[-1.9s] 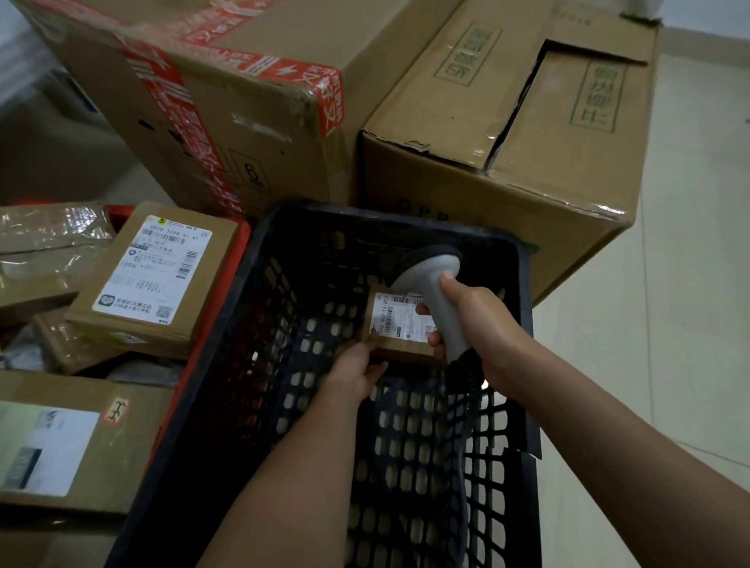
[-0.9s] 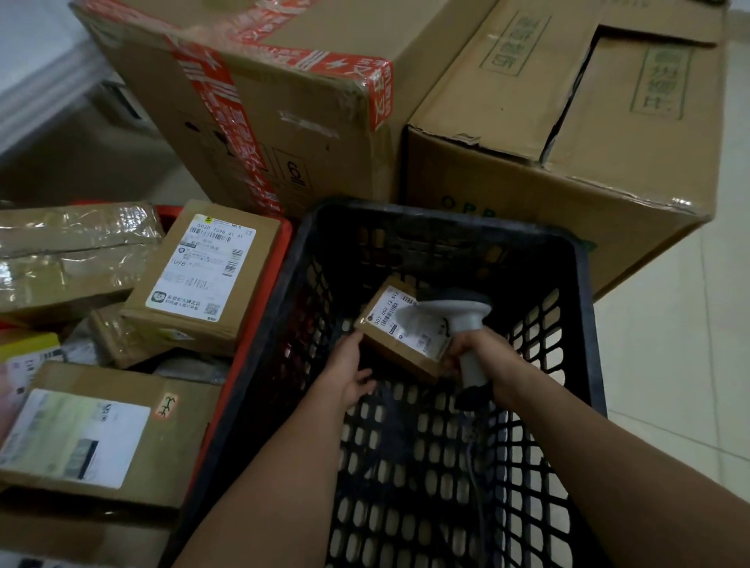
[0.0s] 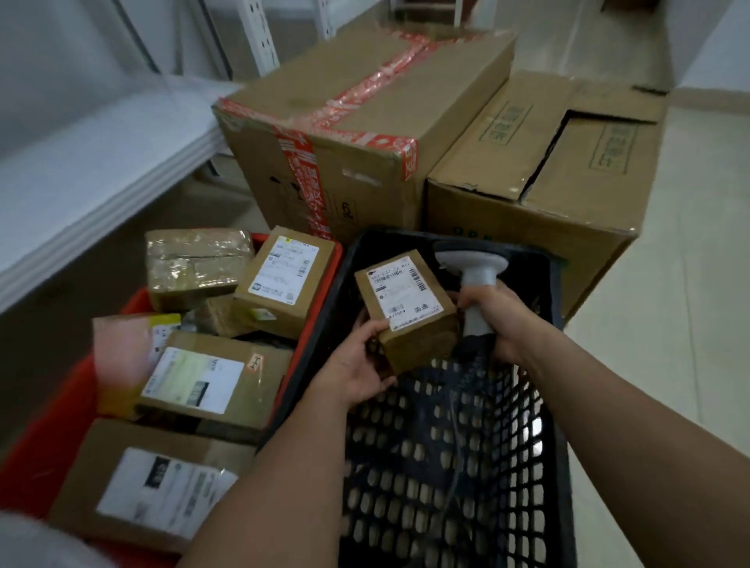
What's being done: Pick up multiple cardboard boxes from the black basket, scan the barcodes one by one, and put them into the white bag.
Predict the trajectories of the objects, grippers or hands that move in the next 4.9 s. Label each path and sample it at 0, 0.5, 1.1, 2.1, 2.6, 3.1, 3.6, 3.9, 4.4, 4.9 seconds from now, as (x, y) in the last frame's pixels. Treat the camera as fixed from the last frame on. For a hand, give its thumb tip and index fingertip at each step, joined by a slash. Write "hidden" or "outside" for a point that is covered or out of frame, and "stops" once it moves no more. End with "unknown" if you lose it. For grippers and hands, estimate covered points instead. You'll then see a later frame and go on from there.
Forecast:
gray handheld barcode scanner: (476, 287) (595, 252) (440, 234) (411, 248) outside outside (327, 316) (342, 295) (330, 294) (324, 259)
small cardboard box with white label: (407, 309) (323, 306) (271, 322) (123, 253) outside outside stops
flat cardboard box with green-white label: (213, 382) (213, 382) (213, 382) (213, 382) (213, 382) (213, 382) (213, 382) (213, 382) (212, 364) (205, 350)
left hand: (393, 324)/(388, 313) (318, 397)/(268, 337) (254, 385)/(218, 356) outside unknown
right hand: (455, 306)/(460, 281) (586, 205)/(536, 273) unknown

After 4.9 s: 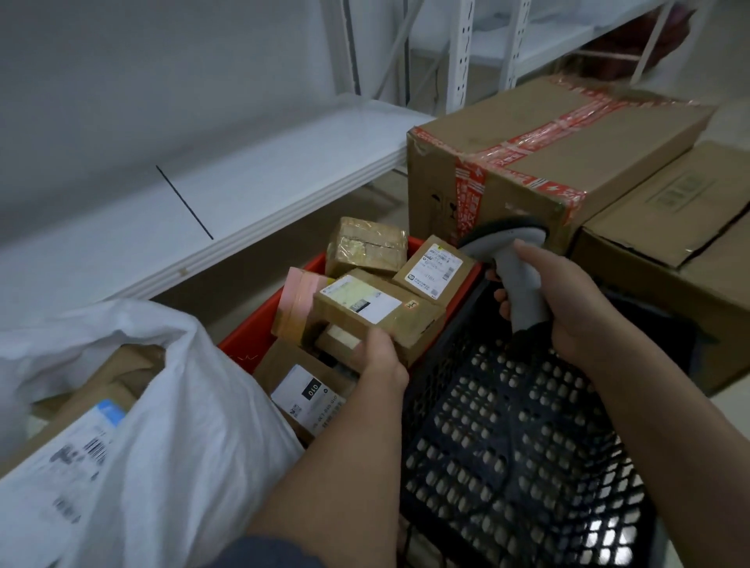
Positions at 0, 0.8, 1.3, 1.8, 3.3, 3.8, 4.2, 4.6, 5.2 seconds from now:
gray handheld barcode scanner: (516, 272) outside outside (562, 265) (515, 293) (520, 285) (524, 276) (554, 238) (561, 189)
flat cardboard box with green-white label: (377, 313) (432, 288) (457, 290) (223, 245) hidden hidden hidden hidden hidden
cardboard box with yellow-cornered white label: (435, 272) (435, 272) (435, 272) (435, 272) (435, 272) (430, 278) (428, 277) (421, 258) (406, 260)
left hand: (396, 332)/(386, 326) (413, 341)/(384, 298) (432, 343)/(407, 299) (207, 315)/(209, 262) (403, 314)/(389, 307) (414, 277)/(395, 288) (411, 280)/(393, 292) (421, 281)/(410, 291) (407, 292)/(398, 293)
right hand: (510, 240)/(495, 262) outside/(684, 259) outside (600, 221)/(535, 248) (527, 262)/(493, 284) (526, 260)/(500, 275) (533, 252)/(511, 267) (567, 206)/(537, 232) (575, 141)/(535, 193)

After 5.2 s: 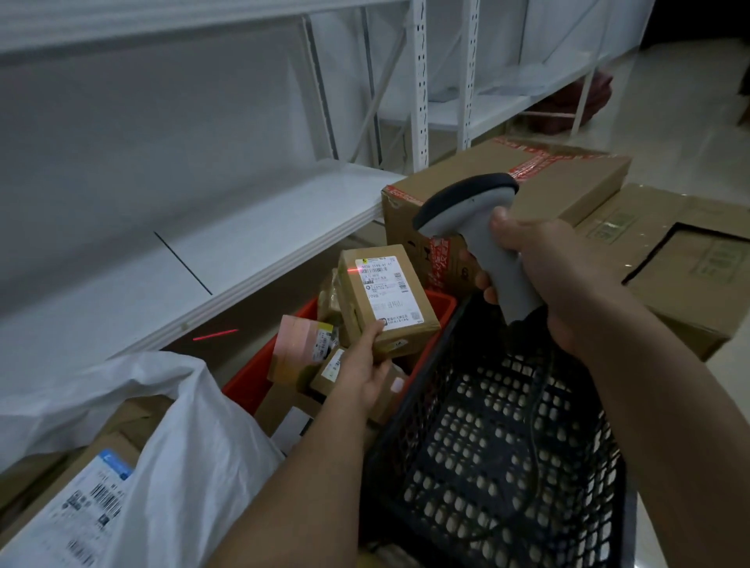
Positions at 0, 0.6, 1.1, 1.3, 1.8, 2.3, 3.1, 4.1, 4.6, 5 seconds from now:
gray handheld barcode scanner: (486, 240) (479, 239) (439, 280) (407, 280) (302, 310) (367, 326) (414, 314) (418, 316) (424, 306) (439, 281)
cardboard box with yellow-cornered white label: (387, 300) (380, 301) (322, 249) (183, 243) (47, 437) (64, 447) (16, 440) stops
pink and yellow box: (302, 351) (302, 351) (302, 351) (302, 351) (302, 351) (302, 351) (302, 351) (302, 339) (307, 329) (360, 313)
left hand: (390, 326)/(383, 328) (384, 325)/(375, 330) (299, 280)/(275, 301) (79, 270)/(69, 293) outside outside (234, 263)/(214, 246) (318, 343)/(303, 339) (335, 346)/(285, 320) (345, 300)/(325, 318)
right hand: (488, 209)/(471, 243) (477, 212)/(466, 241) (446, 254)/(422, 282) (423, 247)/(405, 285) (271, 287)/(292, 304) (342, 311)/(360, 326) (398, 297)/(398, 318) (402, 297)/(403, 314) (409, 290)/(409, 310) (412, 273)/(426, 286)

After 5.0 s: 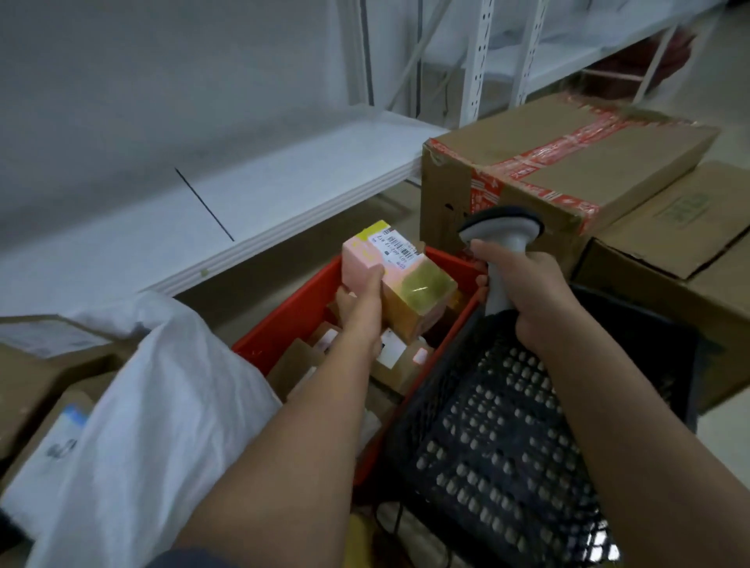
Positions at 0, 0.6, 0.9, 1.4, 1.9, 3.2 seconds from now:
gray handheld barcode scanner: (500, 252) (581, 261) (590, 285) (612, 271) (613, 265) (625, 260)
pink and yellow box: (397, 279) (468, 284) (483, 314) (501, 259) (410, 275) (355, 208)
left hand: (383, 262)/(356, 279) (457, 310)/(437, 267) (444, 328)/(455, 304) (452, 292)/(446, 285) (402, 288)/(370, 288) (315, 217)/(298, 234)
right hand: (471, 239)/(482, 256) (534, 236)/(534, 275) (552, 267)/(534, 293) (564, 241)/(558, 272) (617, 231)/(579, 284) (579, 251)/(556, 265)

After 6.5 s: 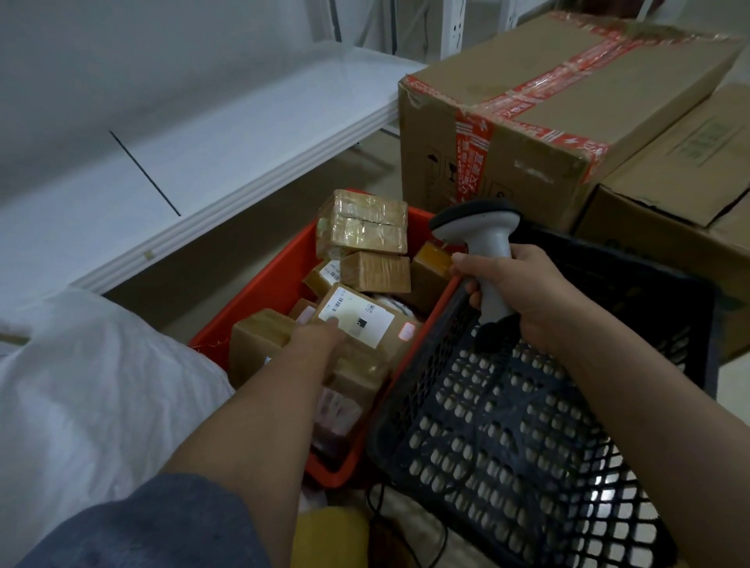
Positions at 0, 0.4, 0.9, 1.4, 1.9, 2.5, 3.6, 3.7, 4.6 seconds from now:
gray handheld barcode scanner: (486, 258) (546, 223) (573, 213) (600, 168) (668, 110) (722, 66) outside outside outside
long taped cardboard box with 010 label: (307, 365) (317, 311) (421, 231) (411, 249) (392, 255) (386, 251) hidden outside outside
large white woven bag: (94, 404) (94, 404) (94, 404) (94, 404) (94, 404) (94, 404) (94, 404) (94, 404) outside
left hand: (350, 363)/(336, 342) (354, 321)/(316, 269) (432, 245)/(389, 220) (410, 261)/(374, 252) (393, 261)/(360, 259) (389, 264)/(351, 245) unknown
right hand: (448, 257)/(454, 262) (491, 230)/(500, 232) (495, 229)/(525, 235) (613, 122)/(550, 198) (685, 24)/(610, 131) outside/(664, 89) outside outside outside

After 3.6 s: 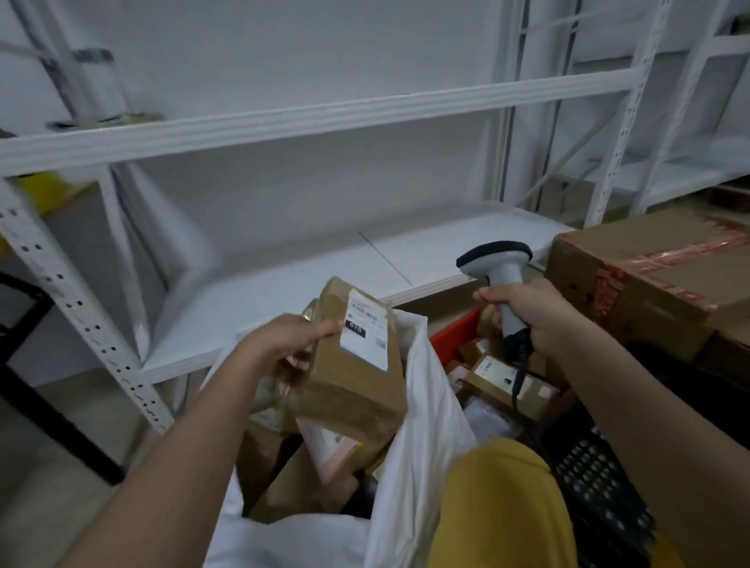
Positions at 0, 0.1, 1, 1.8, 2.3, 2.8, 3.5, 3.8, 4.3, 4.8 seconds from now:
gray handheld barcode scanner: (504, 281) (492, 284) (445, 332) (510, 296) (501, 344) (490, 282) (495, 309) (471, 300) (492, 265) (478, 276)
long taped cardboard box with 010 label: (352, 361) (364, 363) (381, 349) stops
large white woven bag: (352, 480) (352, 480) (324, 529) (362, 482) (356, 503) (341, 482) (351, 485) (357, 453) (346, 431) (342, 447)
left hand: (347, 321)/(329, 342) (361, 326)/(342, 350) (221, 426)/(210, 426) (271, 354)/(258, 356) (241, 386)/(232, 388) (242, 384)/(212, 382) (259, 352)/(242, 354) (261, 348)/(246, 352) (224, 324)/(225, 319) (241, 331)/(242, 330)
right hand: (474, 293)/(481, 295) (463, 297)/(475, 297) (417, 341)/(446, 349) (484, 315)/(511, 312) (483, 357)/(490, 352) (456, 301)/(460, 302) (471, 309)/(476, 320) (450, 317)/(463, 323) (465, 287)/(472, 285) (463, 304)/(471, 297)

